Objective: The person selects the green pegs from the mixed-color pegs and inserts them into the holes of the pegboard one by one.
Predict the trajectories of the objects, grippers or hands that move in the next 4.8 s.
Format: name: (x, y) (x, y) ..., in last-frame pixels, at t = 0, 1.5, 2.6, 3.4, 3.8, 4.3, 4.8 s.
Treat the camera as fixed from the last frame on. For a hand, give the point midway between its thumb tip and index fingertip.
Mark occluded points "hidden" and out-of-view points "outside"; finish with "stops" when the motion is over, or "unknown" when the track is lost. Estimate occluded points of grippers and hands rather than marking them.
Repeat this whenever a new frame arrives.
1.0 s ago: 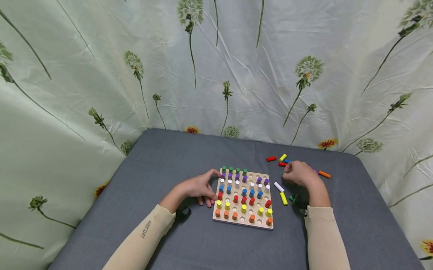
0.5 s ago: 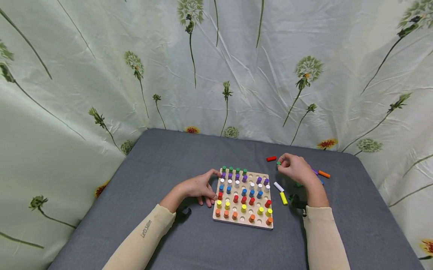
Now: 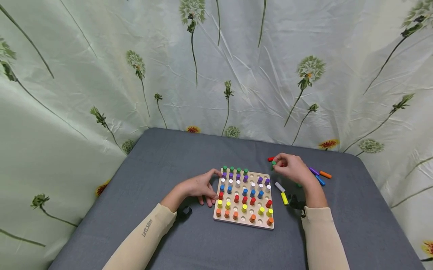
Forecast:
green peg: (274, 164) (253, 172) stops
right hand: (273, 166) (253, 173) (257, 171) (285, 167) (293, 172) (296, 180) (299, 188)

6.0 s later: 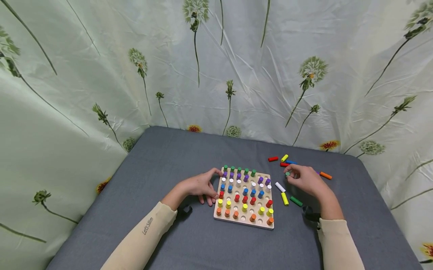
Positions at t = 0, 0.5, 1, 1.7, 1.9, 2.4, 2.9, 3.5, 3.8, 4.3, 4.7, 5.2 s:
green peg: (288, 175) (278, 171) (268, 169) (261, 173) stops
green peg: (296, 201) (296, 201) (296, 201) (296, 201) (296, 201) (296, 201) (296, 201) (296, 201) (296, 201) (298, 201) (300, 200) (294, 176)
right hand: (285, 178) (276, 173) (267, 171) (260, 174) (260, 174) (259, 175) (264, 172) (290, 177) (295, 188) (295, 198) (296, 196) (293, 180)

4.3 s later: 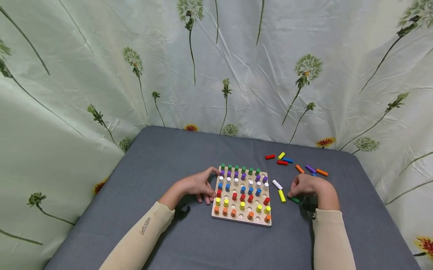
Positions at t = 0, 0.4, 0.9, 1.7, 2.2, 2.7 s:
green peg: (294, 199) (297, 197) (290, 174) (274, 166) (265, 170) hidden
right hand: (291, 196) (293, 194) (290, 178) (274, 168) (267, 170) unknown

